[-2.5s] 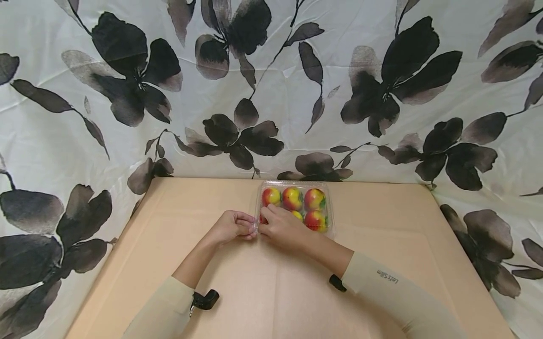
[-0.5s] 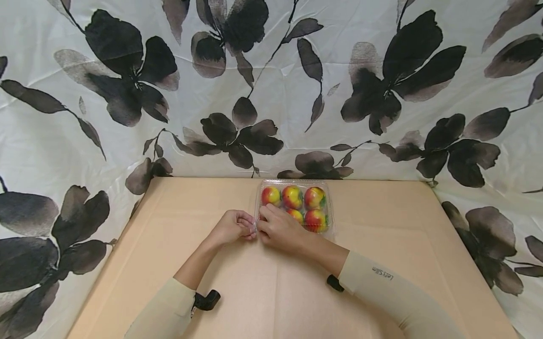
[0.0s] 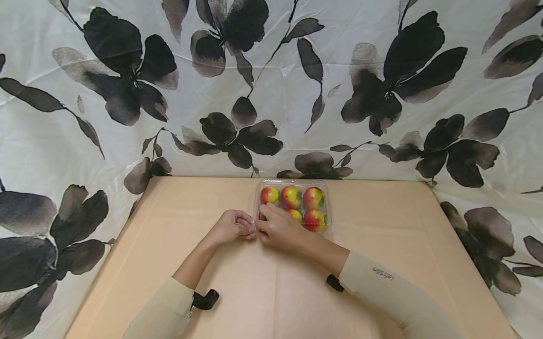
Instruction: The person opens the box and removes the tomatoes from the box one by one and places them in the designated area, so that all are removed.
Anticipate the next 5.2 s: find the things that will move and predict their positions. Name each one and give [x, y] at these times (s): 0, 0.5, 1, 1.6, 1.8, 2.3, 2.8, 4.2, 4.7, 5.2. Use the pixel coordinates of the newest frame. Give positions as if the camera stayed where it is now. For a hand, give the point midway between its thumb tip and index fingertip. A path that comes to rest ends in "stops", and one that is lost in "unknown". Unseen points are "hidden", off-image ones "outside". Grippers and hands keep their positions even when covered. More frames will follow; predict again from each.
left hand: [251, 228] [250, 230] [250, 230] [248, 227] [246, 224] [244, 214] [248, 208] [293, 223] [304, 222] [320, 231]
right hand: [256, 230] [257, 231] [257, 232] [258, 232] [260, 231] [276, 228] [292, 226] [340, 215] [341, 221] [336, 228]

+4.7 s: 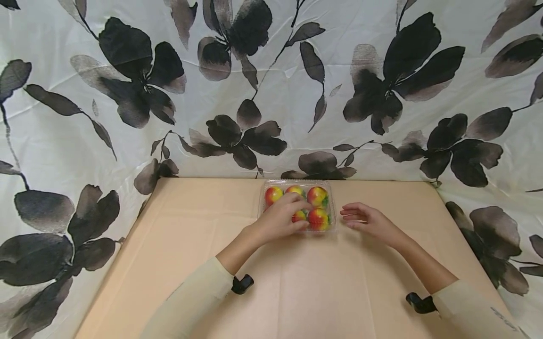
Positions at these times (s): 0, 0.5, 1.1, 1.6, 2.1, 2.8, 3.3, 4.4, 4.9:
left hand: [309, 218] [324, 227] [333, 231] [330, 236] [334, 237] [332, 234] [333, 231] stops
right hand: [345, 218] [340, 225] [338, 232] [335, 238] stops

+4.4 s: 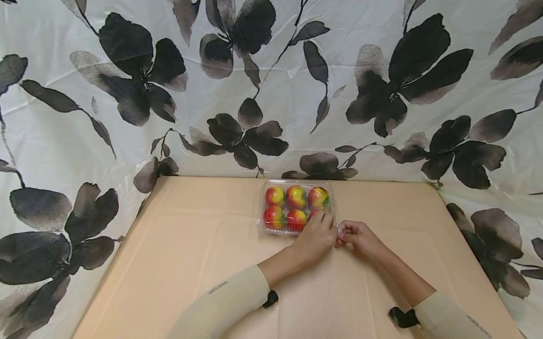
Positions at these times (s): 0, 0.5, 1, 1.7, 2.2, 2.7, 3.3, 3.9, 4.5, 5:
clear plastic box's hinged lid: [297, 206] [297, 206] [297, 206] [297, 205] [296, 204] [296, 203] [297, 200] [297, 193] [298, 185] [298, 173]
left hand: [332, 231] [333, 231] [333, 232] [337, 231] [334, 230] [333, 232] [332, 221] [327, 206] [318, 188] [302, 172]

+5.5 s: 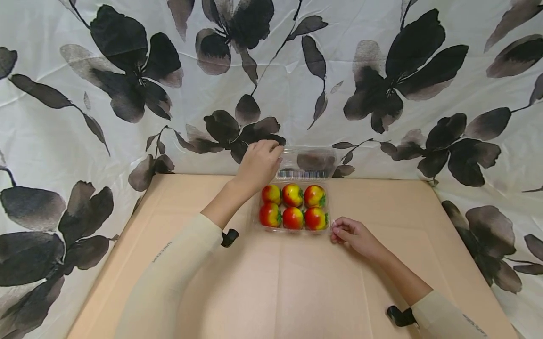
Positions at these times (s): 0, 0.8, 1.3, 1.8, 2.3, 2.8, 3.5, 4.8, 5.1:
left hand: [280, 154] [264, 141] [265, 141] [263, 150] [260, 169] [253, 187] [252, 200] [256, 215] [256, 216]
right hand: [332, 233] [332, 232] [331, 231] [340, 222] [345, 213] [339, 209] [324, 214] [309, 225] [309, 226]

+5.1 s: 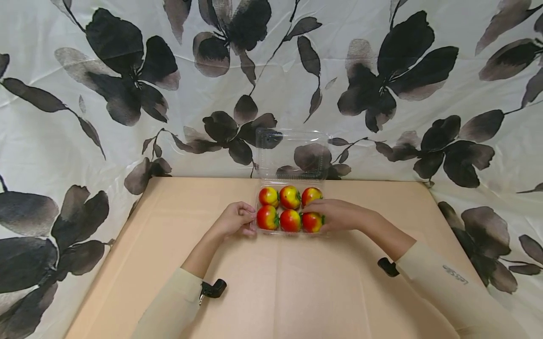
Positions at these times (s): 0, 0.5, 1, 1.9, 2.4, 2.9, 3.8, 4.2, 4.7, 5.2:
red and yellow tomato: [312, 222] [311, 222] [311, 222] [316, 216] [323, 213] [330, 207] [348, 194] [350, 187] [349, 185] [345, 187]
right hand: [307, 225] [306, 225] [306, 226] [309, 220] [315, 218] [324, 208] [343, 195] [347, 186] stops

